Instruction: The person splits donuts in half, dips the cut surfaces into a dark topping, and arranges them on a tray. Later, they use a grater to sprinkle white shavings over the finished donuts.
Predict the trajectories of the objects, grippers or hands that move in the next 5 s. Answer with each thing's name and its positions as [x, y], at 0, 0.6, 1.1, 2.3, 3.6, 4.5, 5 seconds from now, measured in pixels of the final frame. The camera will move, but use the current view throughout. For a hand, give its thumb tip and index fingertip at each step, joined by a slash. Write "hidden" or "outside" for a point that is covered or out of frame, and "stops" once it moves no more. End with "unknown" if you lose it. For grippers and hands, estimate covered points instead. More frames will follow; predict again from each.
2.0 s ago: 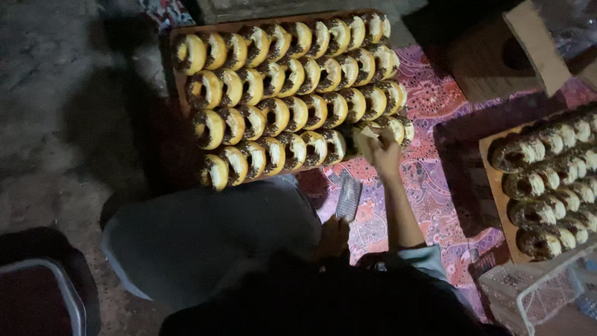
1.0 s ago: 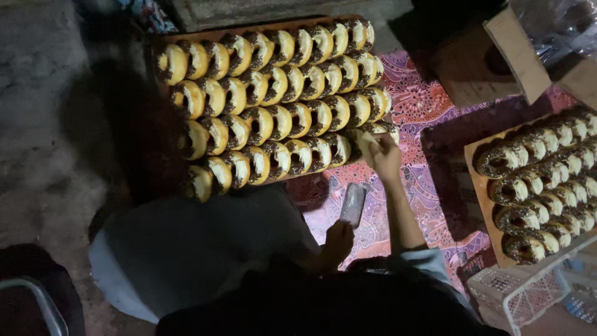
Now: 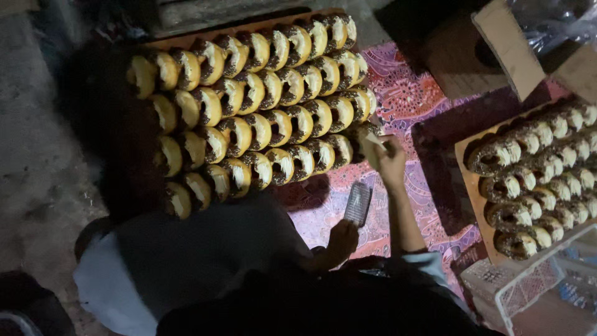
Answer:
small metal hand grater: [358, 203] [333, 155] [337, 184] [351, 192] [350, 205] [214, 243] [186, 284]
pale block of cheese: [373, 145] [343, 143] [328, 137] [345, 141] [378, 140] [319, 220] [264, 262]
left hand: [355, 225]/[356, 231] [338, 175]/[339, 178] [337, 203]/[339, 207] [351, 212]/[349, 215] [346, 218]/[346, 220] [222, 267]/[226, 267] [197, 302]/[204, 299]
right hand: [374, 146]/[375, 141] [343, 146]/[347, 137] [330, 133]/[333, 130] [353, 140]/[354, 136] [382, 134]/[381, 131] [332, 209]/[319, 207] [274, 256]/[262, 243]

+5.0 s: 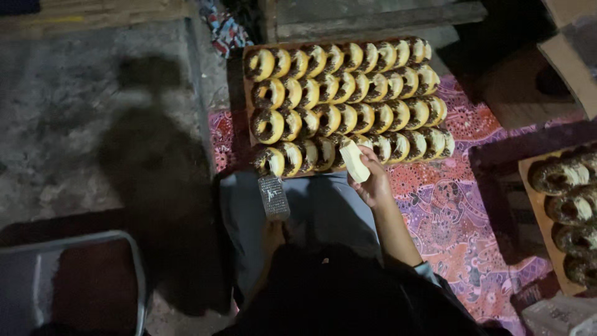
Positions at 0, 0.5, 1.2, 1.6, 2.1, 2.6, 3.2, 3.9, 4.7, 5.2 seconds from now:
small metal hand grater: [274, 198] [283, 173] [296, 145] [303, 153] [320, 171] [308, 141] [326, 190] [340, 145] [349, 185] [359, 162]
pale block of cheese: [354, 161] [319, 165] [296, 132] [305, 135] [331, 131] [311, 129] [319, 128] [343, 137] [358, 128] [370, 137]
left hand: [279, 214]/[282, 217] [287, 189]/[294, 195] [309, 162]/[309, 171] [314, 173]/[317, 181] [329, 193]/[329, 193] [319, 157]/[318, 161] [329, 208]/[333, 212] [347, 163]/[345, 170] [352, 207]/[350, 210] [360, 181]/[357, 186]
right hand: [366, 155]/[357, 148] [322, 161]/[320, 153] [296, 130]/[298, 120] [304, 131]/[306, 124] [338, 124]/[336, 120] [311, 125]/[314, 117] [326, 121]/[323, 118] [345, 134]/[346, 125] [364, 119]/[360, 117] [377, 135]/[375, 126]

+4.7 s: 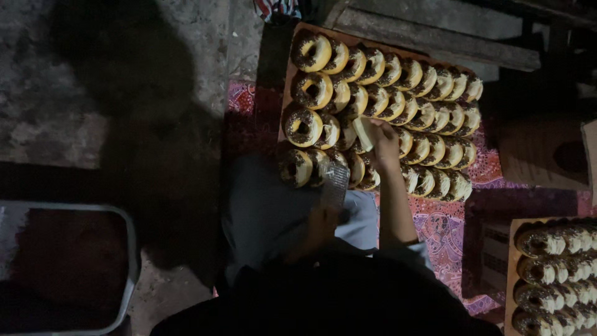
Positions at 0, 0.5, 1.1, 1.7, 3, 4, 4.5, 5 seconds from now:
small metal hand grater: [335, 186] [350, 164] [356, 146] [353, 178] hidden [351, 136] [349, 155] [369, 152]
pale block of cheese: [363, 134] [374, 147] [368, 140] [355, 138] [392, 168] [365, 134] [359, 128] [388, 145]
left hand: [333, 210]/[330, 211] [347, 185]/[343, 188] [360, 165]/[356, 170] [349, 196]/[347, 205] [230, 152]/[228, 156] [352, 160]/[351, 166] [352, 178]/[350, 183] [369, 172]/[368, 173]
right hand: [372, 127]/[367, 122] [382, 148]/[382, 137] [366, 142]/[373, 133] [360, 132]/[363, 127] [406, 162]/[395, 154] [362, 136]/[369, 126] [359, 126]/[364, 118] [392, 140]/[393, 138]

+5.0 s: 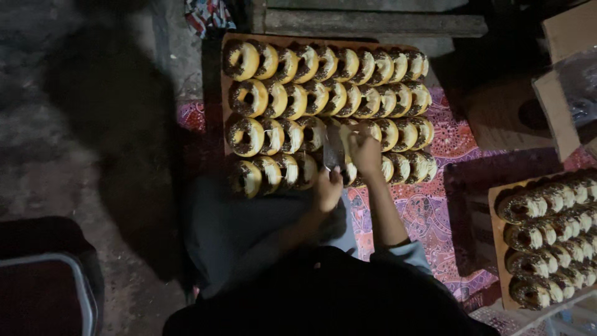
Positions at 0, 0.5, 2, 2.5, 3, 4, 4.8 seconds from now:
small metal hand grater: [333, 149] [330, 156] [345, 153] [359, 137] [364, 143] [368, 138] [371, 153]
pale block of cheese: [349, 140] [335, 128] [363, 126] [366, 121] [380, 122] [381, 126] [390, 116]
left hand: [337, 169]/[337, 171] [334, 176]/[334, 179] [348, 176]/[349, 178] [363, 160]/[365, 155] [366, 160]/[364, 166] [370, 159]/[368, 161] [370, 176]/[369, 177]
right hand: [351, 134]/[352, 132] [333, 123]/[339, 124] [369, 120]/[366, 116] [360, 117]/[368, 114] [386, 120]/[384, 116] [384, 125]/[386, 121] [392, 110]/[390, 108]

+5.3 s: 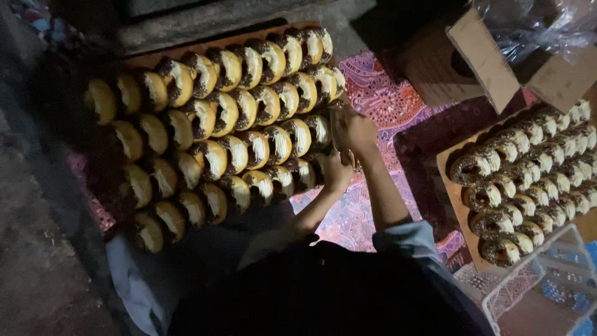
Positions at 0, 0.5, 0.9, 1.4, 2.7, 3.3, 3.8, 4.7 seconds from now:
small metal hand grater: [340, 131] [364, 163] [357, 131] [348, 147] [189, 262] [157, 231] [171, 195] [207, 218]
pale block of cheese: [345, 121] [378, 123] [369, 128] [348, 125] [266, 226] [171, 249] [160, 194] [211, 178]
left hand: [348, 151]/[346, 149] [365, 188]/[364, 187] [368, 152]/[367, 150] [358, 171]/[357, 171] [199, 286]/[210, 293] [171, 248]/[185, 256] [189, 213]/[195, 213] [215, 244]/[220, 247]
right hand: [335, 117]/[341, 113] [376, 114]/[374, 113] [366, 125]/[367, 121] [344, 120]/[347, 121] [267, 227]/[262, 214] [167, 248]/[162, 234] [157, 200]/[169, 184] [213, 170]/[213, 167]

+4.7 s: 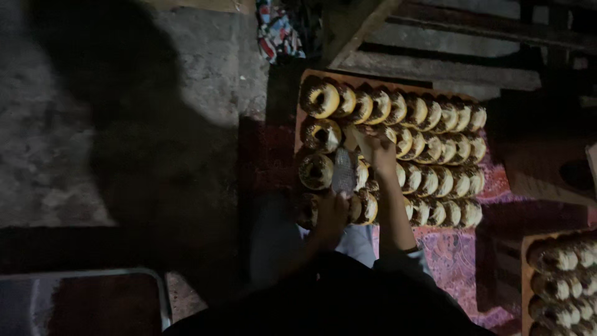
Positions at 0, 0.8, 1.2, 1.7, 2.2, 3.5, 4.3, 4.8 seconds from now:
small metal hand grater: [343, 173] [349, 171] [356, 152] [352, 167] [359, 145] [362, 163] [348, 230] [360, 274]
pale block of cheese: [362, 142] [349, 137] [371, 142] [356, 139] [373, 145] [369, 139] [417, 247] outside
left hand: [343, 195]/[342, 200] [351, 192]/[349, 192] [357, 174]/[355, 178] [355, 188]/[352, 189] [362, 167]/[359, 173] [364, 179]/[363, 180] [337, 246]/[334, 258] [343, 288]/[336, 298]
right hand: [370, 136]/[366, 134] [345, 134]/[347, 131] [373, 142]/[373, 136] [354, 137]/[356, 138] [370, 144]/[372, 137] [364, 136]/[369, 135] [430, 244]/[423, 239] outside

